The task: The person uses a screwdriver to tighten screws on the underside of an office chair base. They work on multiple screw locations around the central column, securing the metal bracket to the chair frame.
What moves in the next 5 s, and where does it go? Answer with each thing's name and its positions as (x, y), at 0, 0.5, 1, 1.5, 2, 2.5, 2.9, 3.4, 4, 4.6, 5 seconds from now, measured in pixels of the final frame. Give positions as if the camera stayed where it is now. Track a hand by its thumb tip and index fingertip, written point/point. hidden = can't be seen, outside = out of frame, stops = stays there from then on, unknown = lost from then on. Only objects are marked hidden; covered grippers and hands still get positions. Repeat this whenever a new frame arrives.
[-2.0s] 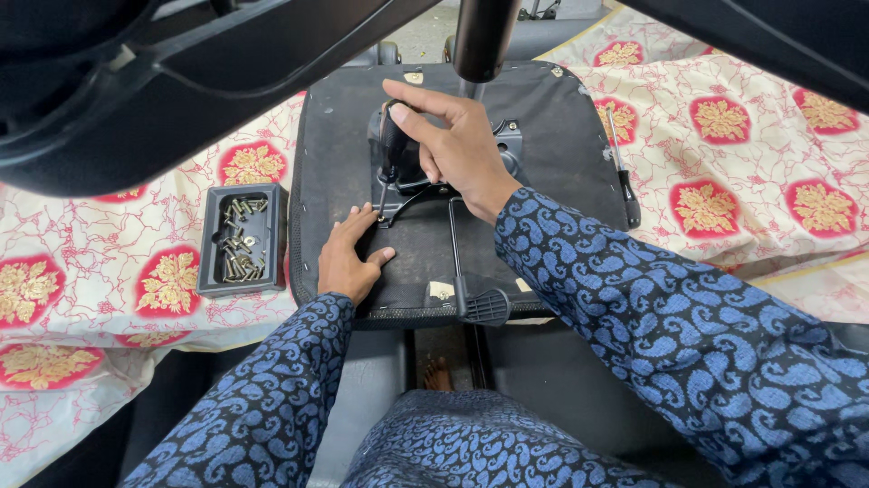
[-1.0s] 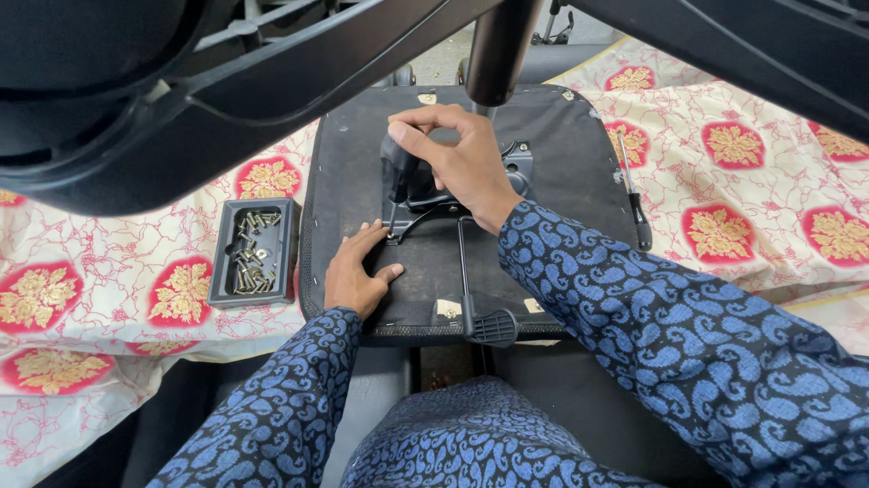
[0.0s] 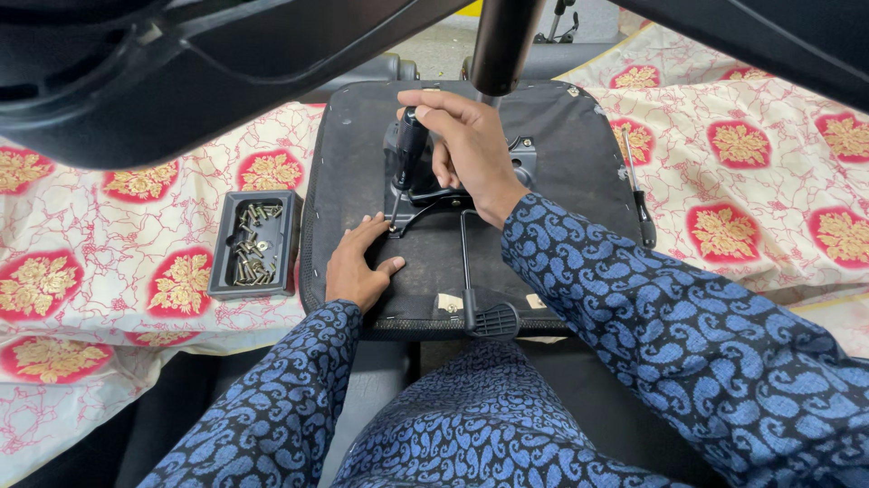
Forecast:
right hand: (421, 114)/(402, 101) (425, 110)/(404, 101) (416, 116)/(395, 102) (421, 110)/(404, 99) (412, 117)/(401, 100) (400, 123)/(392, 105) (411, 116)/(403, 99) (414, 115)/(400, 100) (414, 110)/(404, 100) (424, 109)/(403, 99) (410, 114)/(399, 95)

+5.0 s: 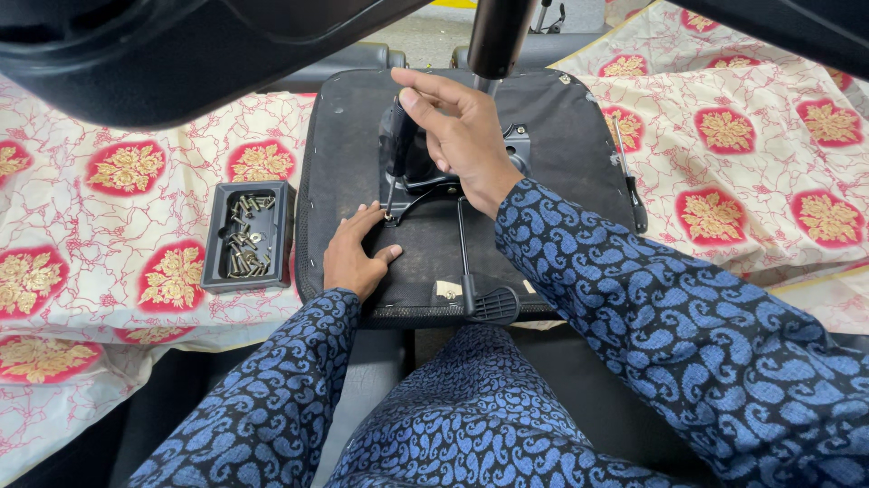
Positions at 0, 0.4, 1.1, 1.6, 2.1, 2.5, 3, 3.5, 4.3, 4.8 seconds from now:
left hand: (398, 251)/(383, 210) (399, 251)/(384, 211) (398, 252)/(383, 211) (396, 250)/(383, 208) (396, 249)/(381, 208) (396, 246)/(382, 206) (389, 220)/(379, 211) (393, 217)/(380, 214) (394, 238)/(386, 211) (395, 236)/(387, 209)

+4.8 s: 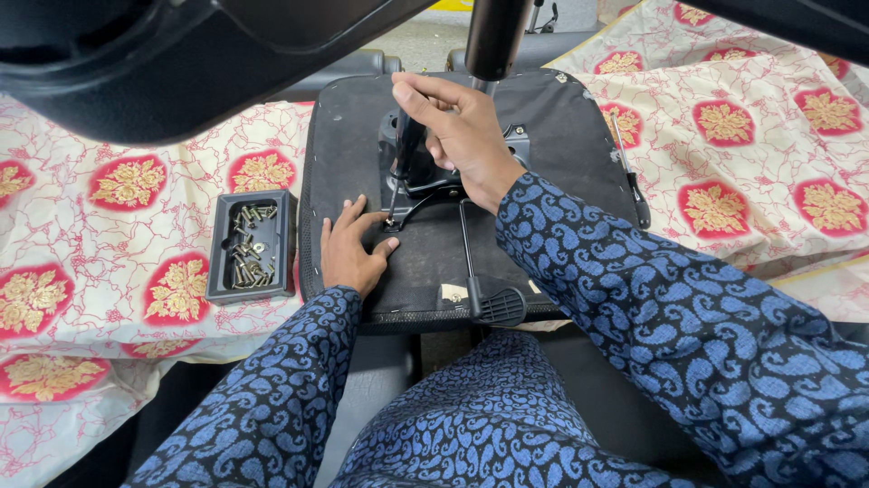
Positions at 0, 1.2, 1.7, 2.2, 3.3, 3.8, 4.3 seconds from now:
black thick-handled screwdriver: (405, 152) (400, 152) (398, 154) (397, 153) (405, 151) (405, 157) (388, 158)
right hand: (402, 95)/(394, 82) (395, 106)/(386, 87) (394, 113)/(382, 98) (397, 108)/(379, 93) (422, 106)/(403, 88) (426, 113)/(397, 96) (397, 112)/(377, 90)

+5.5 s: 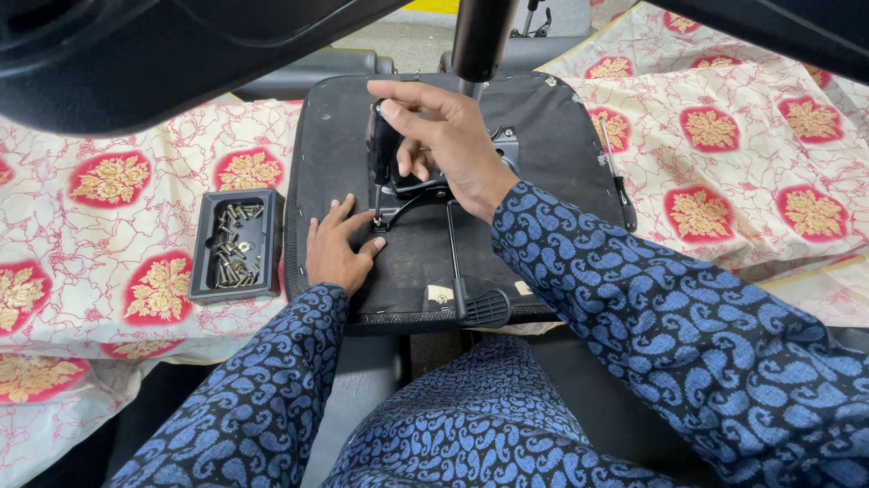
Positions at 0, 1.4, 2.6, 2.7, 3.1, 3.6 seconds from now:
left hand: (382, 243)/(374, 213) (382, 242)/(374, 211) (381, 242)/(373, 211) (382, 242)/(372, 211) (382, 242)/(374, 212) (379, 225)/(368, 217)

